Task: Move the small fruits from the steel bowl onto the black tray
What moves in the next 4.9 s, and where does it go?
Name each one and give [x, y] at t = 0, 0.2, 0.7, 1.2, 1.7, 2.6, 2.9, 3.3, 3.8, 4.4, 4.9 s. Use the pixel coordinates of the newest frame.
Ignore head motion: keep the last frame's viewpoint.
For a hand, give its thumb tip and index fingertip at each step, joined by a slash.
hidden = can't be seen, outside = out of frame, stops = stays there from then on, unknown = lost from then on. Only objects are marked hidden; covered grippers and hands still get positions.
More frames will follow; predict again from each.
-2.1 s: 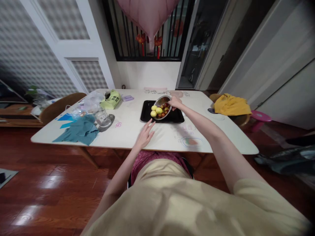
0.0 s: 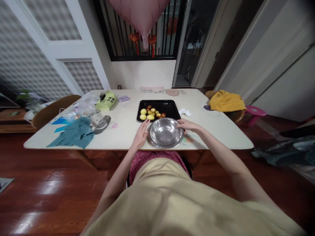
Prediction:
small yellow-brown fruit: [163, 115] [163, 115] [163, 115] [165, 113] [168, 128] [160, 136] stops
left hand: [148, 131]/[150, 121] [145, 132]/[151, 122] [148, 136]/[155, 130] [148, 136]/[155, 131] [148, 135]/[155, 131] [148, 135]/[155, 132] [148, 134]/[155, 132] [148, 134]/[155, 132] [148, 134]/[155, 132] [148, 133]/[154, 132] [152, 118]/[155, 116]
right hand: [173, 128]/[174, 129] [167, 129]/[169, 131] [166, 116]/[163, 114] [165, 117]/[161, 114] [167, 131]/[162, 129] [160, 140]/[156, 137] [161, 137]/[156, 134] [162, 137]/[157, 133] [162, 137]/[158, 132] [169, 134]/[165, 131] [174, 135]/[167, 133]

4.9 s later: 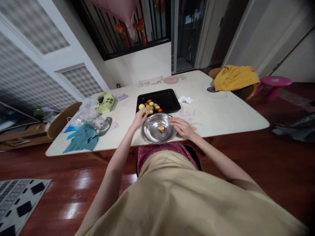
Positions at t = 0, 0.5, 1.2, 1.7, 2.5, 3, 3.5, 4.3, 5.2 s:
small red-brown fruit: [160, 110] [160, 110] [160, 106] [156, 121] [156, 124] [157, 125] [154, 129] stops
left hand: [150, 113]/[152, 110] [157, 110]/[163, 110] [160, 110]/[162, 105] [156, 125]/[158, 120] [154, 128]/[158, 124] [155, 127]/[158, 123] [149, 125]/[152, 124] [146, 129]/[153, 126] [146, 129]/[153, 126]
right hand: [173, 126]/[167, 126] [173, 126]/[167, 126] [174, 126]/[168, 126] [174, 126]/[168, 126] [173, 126]/[168, 127] [173, 126]/[168, 127] [174, 126]/[168, 127] [169, 110]/[165, 110] [162, 111]/[158, 110]

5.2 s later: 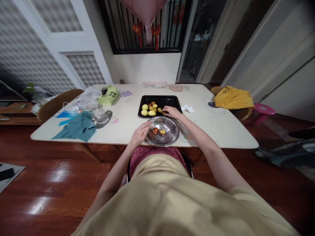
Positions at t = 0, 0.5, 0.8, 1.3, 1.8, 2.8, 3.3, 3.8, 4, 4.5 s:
small mottled yellow fruit: [163, 113] [172, 112] [174, 119] [163, 134] [159, 138] stops
left hand: [148, 129]/[155, 128] [148, 129]/[154, 128] [148, 129]/[154, 128] [148, 129]/[155, 128] [148, 129]/[155, 128] [148, 129]/[154, 128] [147, 118]/[151, 116] [157, 110]/[162, 110] [158, 111]/[163, 111] [166, 113]/[169, 109]
right hand: [164, 115]/[160, 113] [170, 114]/[169, 109] [171, 122]/[170, 116] [163, 137]/[158, 133] [160, 138]/[154, 138] [171, 135]/[166, 132] [173, 132]/[166, 131] stops

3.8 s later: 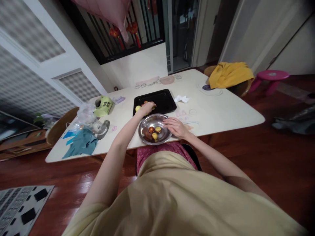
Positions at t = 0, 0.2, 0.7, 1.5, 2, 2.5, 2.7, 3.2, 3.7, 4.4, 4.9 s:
small green-yellow fruit: [154, 108] [155, 108] [157, 107] [157, 125] stops
small round yellow fruit: hidden hidden hidden [148, 105] [148, 105] [148, 105] [148, 105] [148, 105] [150, 105] [156, 106] [162, 126]
left hand: [152, 109]/[156, 108] [153, 110]/[157, 108] [158, 111]/[160, 106] [156, 128]/[160, 125] [155, 126]/[158, 123] [140, 125]/[144, 122] [140, 126]/[144, 124] [141, 128]/[147, 126] stops
right hand: [167, 128]/[162, 128] [167, 128]/[162, 128] [167, 128]/[162, 129] [168, 128]/[163, 129] [168, 128]/[163, 130] [169, 127]/[164, 129] [168, 121]/[163, 124] [154, 109]/[148, 107] [152, 107]/[147, 107] [156, 109]/[151, 106] [160, 130]/[156, 126]

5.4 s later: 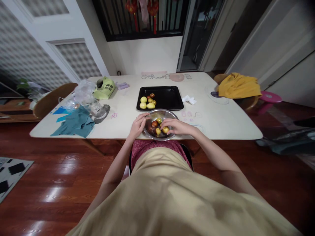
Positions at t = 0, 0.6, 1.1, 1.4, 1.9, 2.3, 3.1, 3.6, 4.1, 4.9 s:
small yellow-brown fruit: [154, 102] [154, 102] [154, 102] [154, 102] [154, 102] [154, 102] [158, 102] [160, 120] stops
right hand: [164, 133]/[160, 132] [164, 132]/[160, 132] [173, 124]/[170, 124] [171, 122]/[167, 124] [170, 114]/[166, 117] [161, 104]/[156, 103] [158, 105]/[153, 103] [161, 121]/[154, 121] [161, 123]/[153, 123] [160, 122]/[156, 123]

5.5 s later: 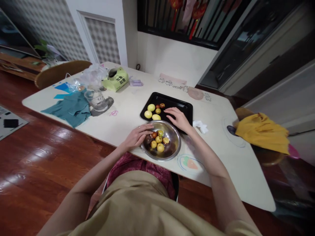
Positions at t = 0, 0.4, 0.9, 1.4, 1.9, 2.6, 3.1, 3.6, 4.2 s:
small red-brown fruit: [162, 106] [161, 107] [168, 115] [165, 134] stops
small orange-yellow fruit: [158, 111] [158, 111] [158, 111] [158, 111] [158, 111] [158, 111] [158, 111] [161, 111] [155, 135]
left hand: [146, 136]/[155, 134] [146, 136]/[154, 134] [145, 136]/[154, 134] [146, 135]/[154, 134] [145, 135]/[154, 134] [143, 128]/[151, 127] [156, 109]/[162, 111] [157, 112]/[161, 113] [152, 137]/[158, 134]
right hand: [167, 116]/[162, 113] [163, 110]/[158, 104] [167, 118]/[163, 113] [169, 136]/[161, 135] [167, 137]/[162, 139] [177, 147]/[168, 139] stops

